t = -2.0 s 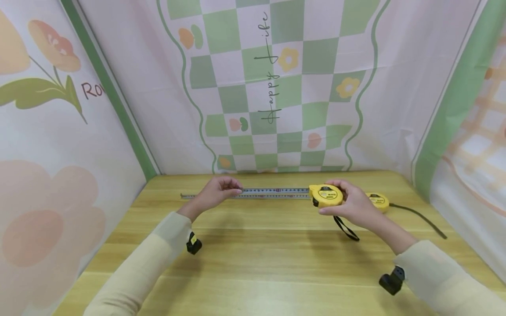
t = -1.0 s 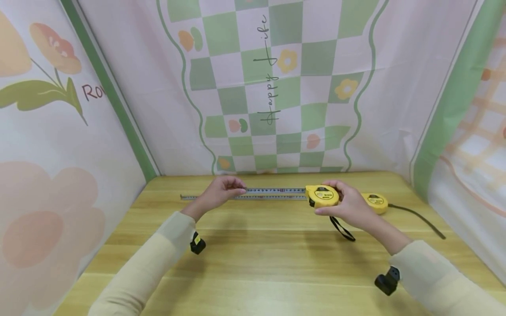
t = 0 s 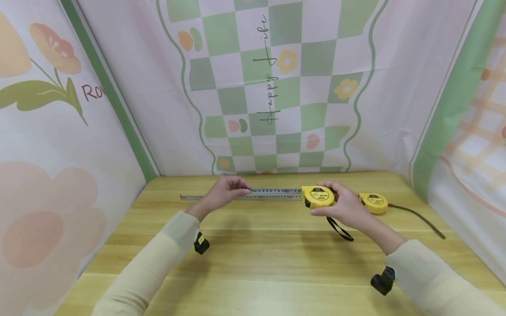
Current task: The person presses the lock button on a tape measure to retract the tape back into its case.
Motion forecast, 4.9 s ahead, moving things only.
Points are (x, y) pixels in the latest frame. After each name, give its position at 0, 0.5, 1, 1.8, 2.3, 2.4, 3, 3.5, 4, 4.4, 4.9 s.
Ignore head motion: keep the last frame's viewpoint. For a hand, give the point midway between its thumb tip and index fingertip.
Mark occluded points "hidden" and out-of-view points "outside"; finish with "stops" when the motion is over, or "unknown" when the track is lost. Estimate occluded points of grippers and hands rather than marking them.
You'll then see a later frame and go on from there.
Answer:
yellow tape measure with black strap: (318, 196) (316, 196) (314, 196) (311, 196) (309, 197) (309, 197) (306, 197) (304, 197) (303, 197) stops
left hand: (260, 191) (260, 191) (262, 191) (264, 191) (265, 192) (265, 191) (267, 192) (269, 192) (270, 193) stops
right hand: (324, 197) (321, 197) (320, 198) (317, 198) (315, 198) (314, 198) (312, 198) (310, 199) (309, 199) stops

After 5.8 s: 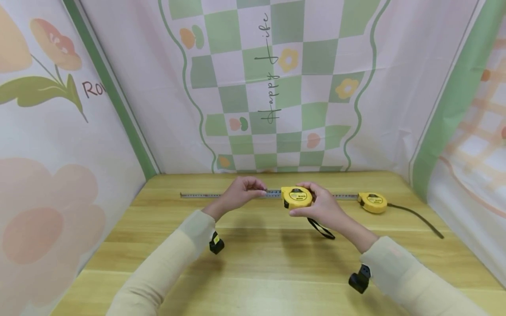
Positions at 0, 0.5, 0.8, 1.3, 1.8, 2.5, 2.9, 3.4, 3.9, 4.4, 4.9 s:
yellow tape measure with black strap: (297, 197) (295, 198) (294, 198) (292, 198) (290, 200) (290, 200) (290, 200) (289, 201) (288, 201) (288, 202) (286, 205)
left hand: (276, 193) (278, 193) (280, 194) (281, 194) (283, 195) (283, 196) (284, 195) (285, 196) (287, 199) (288, 201) (289, 206)

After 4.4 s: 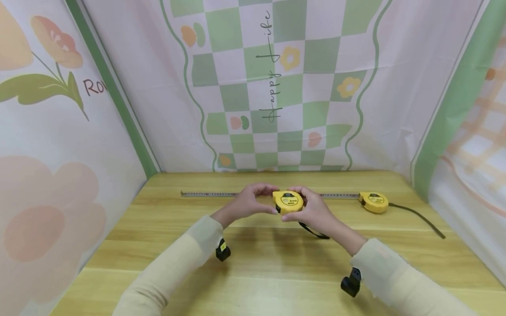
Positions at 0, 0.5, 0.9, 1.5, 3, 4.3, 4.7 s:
yellow tape measure with black strap: (289, 201) (287, 204) (285, 210) (282, 216) (280, 228) stops
left hand: (289, 200) (290, 205) (288, 212) (284, 218) (284, 228) stops
right hand: (294, 203) (293, 206) (293, 212) (291, 217) (290, 228) stops

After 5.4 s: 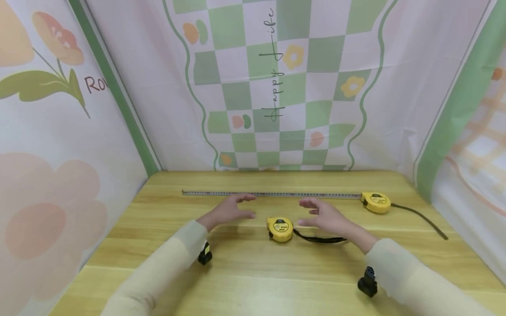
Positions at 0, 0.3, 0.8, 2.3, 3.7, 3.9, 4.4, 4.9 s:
left hand: (266, 206) (239, 194) (213, 186) (196, 190) stops
right hand: (310, 210) (330, 199) (358, 189) (373, 199) (374, 198) (376, 198) (378, 197) (381, 193)

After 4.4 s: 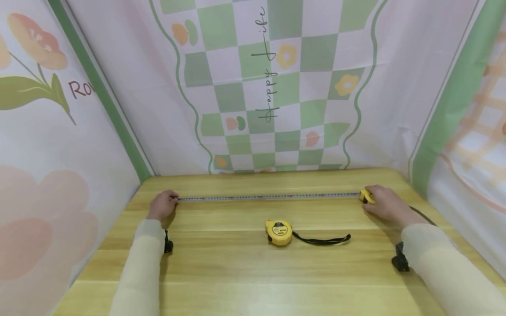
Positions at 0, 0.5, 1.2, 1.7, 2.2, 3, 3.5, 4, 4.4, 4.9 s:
yellow tape measure with black strap: (368, 197) (371, 193) (373, 189) (375, 185) (378, 186) (379, 185) (382, 184) (386, 185) stops
left hand: (188, 198) (187, 194) (181, 189) (180, 187) (179, 186) (181, 186) stops
right hand: (375, 196) (378, 192) (376, 189) (378, 191) (381, 193) (384, 193) (385, 193) (390, 185) stops

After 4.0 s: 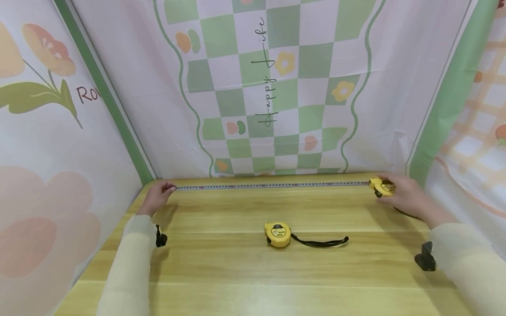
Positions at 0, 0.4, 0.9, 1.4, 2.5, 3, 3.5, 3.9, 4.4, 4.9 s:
left hand: (185, 187) (185, 187) (185, 188) (188, 186) (193, 183) (195, 181) (196, 180) stops

